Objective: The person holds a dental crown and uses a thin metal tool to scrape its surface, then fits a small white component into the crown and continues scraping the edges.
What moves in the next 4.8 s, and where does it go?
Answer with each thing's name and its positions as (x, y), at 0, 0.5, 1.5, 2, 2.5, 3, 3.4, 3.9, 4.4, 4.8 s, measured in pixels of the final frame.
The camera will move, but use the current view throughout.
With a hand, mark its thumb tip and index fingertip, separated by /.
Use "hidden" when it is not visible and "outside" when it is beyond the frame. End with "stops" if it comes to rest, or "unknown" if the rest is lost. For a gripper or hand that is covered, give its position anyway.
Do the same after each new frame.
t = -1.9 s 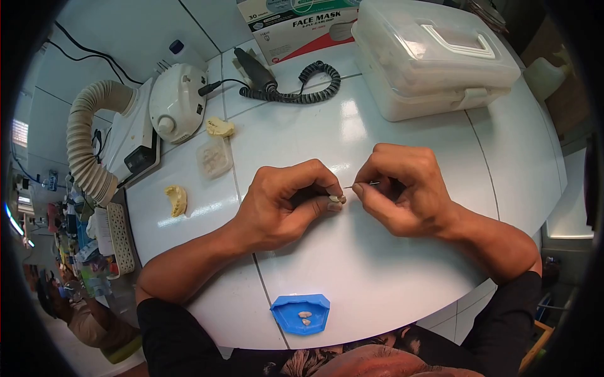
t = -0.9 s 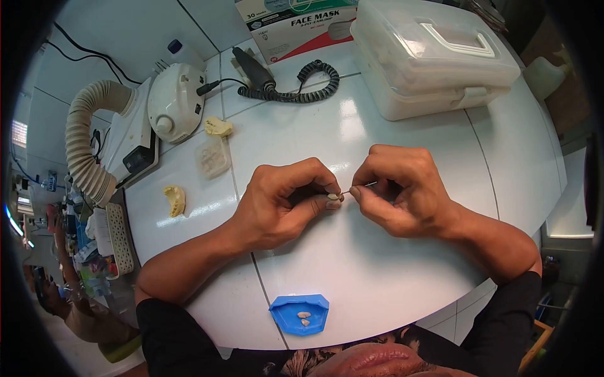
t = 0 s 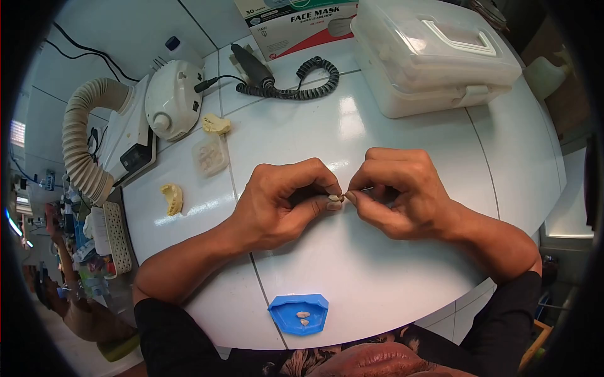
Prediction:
small ivory dental crown: (336, 198) (336, 200) (331, 187) (331, 190) (335, 190) (336, 189) (335, 189) (332, 185) (333, 190) (335, 193)
thin metal scraping tool: (357, 191) (359, 194) (358, 177) (354, 185) (359, 188) (358, 184) (354, 184) stops
left hand: (326, 203)/(332, 196) (328, 205)/(331, 197) (316, 197)/(315, 187) (319, 201)/(323, 189) (326, 202)/(327, 188) (335, 204)/(338, 175) (332, 202)/(339, 178) (329, 198)/(333, 176) (331, 204)/(334, 181) (332, 205)/(336, 183)
right hand: (361, 197)/(364, 194) (363, 199)/(368, 197) (364, 180)/(368, 180) (359, 189)/(362, 186) (359, 193)/(361, 189) (361, 191)/(357, 183) (360, 190)/(353, 181) (358, 190)/(349, 179) (362, 191)/(358, 184) (363, 192)/(360, 185)

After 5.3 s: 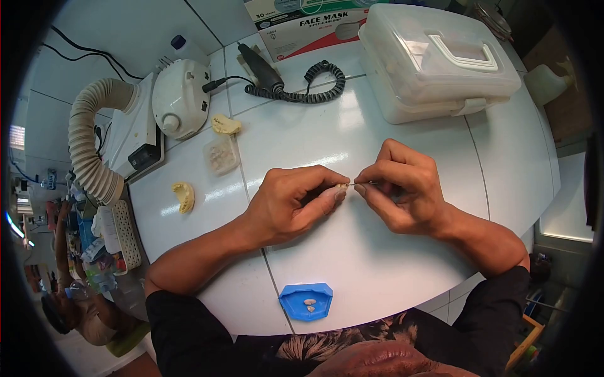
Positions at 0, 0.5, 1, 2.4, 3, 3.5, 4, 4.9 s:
left hand: (334, 195)/(343, 185) (333, 192)/(340, 192) (331, 192)/(339, 192) (317, 195)/(339, 193) (314, 197)/(339, 192) (314, 198)/(339, 194) (314, 198)/(339, 194) (327, 189)/(340, 192)
right hand: (367, 188)/(365, 185) (366, 191)/(364, 188) (366, 195)/(364, 190) (363, 197)/(362, 195) (365, 197)/(363, 194) (365, 199)/(361, 196) (362, 199)/(361, 197) (367, 197)/(366, 195)

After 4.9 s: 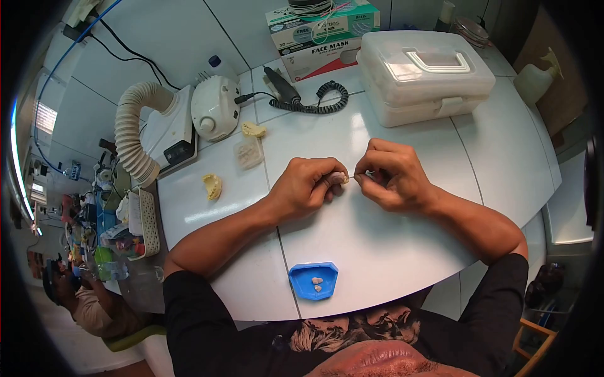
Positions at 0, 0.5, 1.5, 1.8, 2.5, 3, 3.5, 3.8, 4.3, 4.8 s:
small ivory dental crown: (344, 178) (343, 180) (347, 180) (343, 178) (344, 182) (344, 182) (344, 182) (344, 168) (343, 163) (337, 164)
thin metal scraping tool: (361, 174) (357, 180) (359, 179) (360, 179) (360, 178) (360, 178) (360, 178) (357, 162) (358, 156) (353, 161)
left hand: (333, 176)/(344, 179) (342, 179)/(346, 181) (344, 174)/(347, 176) (344, 179)/(347, 180) (325, 183)/(343, 181) (322, 183)/(342, 181) (322, 184)/(342, 181) (337, 171)/(345, 168) (336, 166)/(341, 161) (337, 167)/(338, 160)
right hand: (364, 179)/(364, 177) (360, 186)/(358, 181) (356, 181)/(355, 170) (360, 185)/(360, 178) (368, 182)/(366, 178) (362, 183)/(361, 180) (364, 182)/(364, 180) (360, 166)/(360, 165) (362, 162)/(367, 160) (364, 166)/(364, 164)

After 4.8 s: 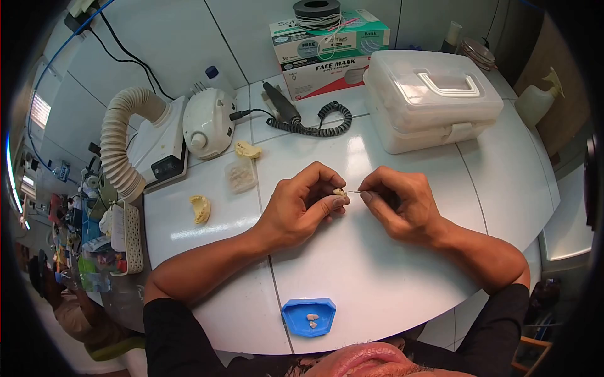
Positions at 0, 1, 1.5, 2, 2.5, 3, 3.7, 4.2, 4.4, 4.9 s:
small ivory dental crown: (340, 193) (344, 203) (343, 201) (342, 201) (344, 203) (346, 206) stops
thin metal scraping tool: (358, 191) (356, 202) (357, 202) (356, 203) (357, 204) stops
left hand: (340, 197)/(341, 189) (338, 203)/(341, 199) (335, 202)/(341, 199) (334, 201)/(340, 199) (335, 203)/(341, 201) stops
right hand: (369, 197)/(369, 195) (368, 206)/(368, 202) (367, 208)/(363, 204) (370, 211)/(365, 205) (370, 210)/(366, 206) (372, 211)/(365, 209) (368, 212)/(366, 211) (368, 214)/(368, 212) stops

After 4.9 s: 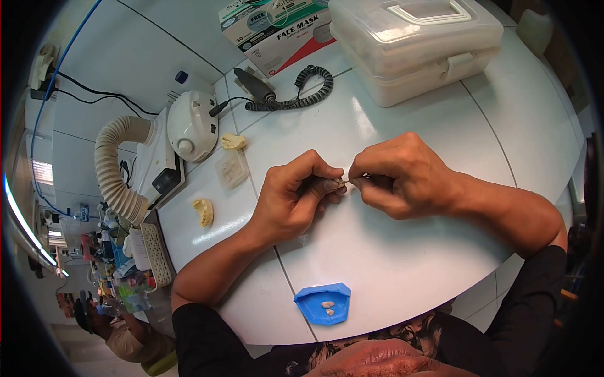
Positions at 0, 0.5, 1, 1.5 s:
left hand: (329, 180)/(337, 179) (327, 180)/(335, 178) (327, 182)/(337, 180) (337, 184)/(342, 164)
right hand: (368, 185)/(371, 184) (367, 181)/(367, 181) (368, 185)/(368, 184) (365, 174)/(364, 171)

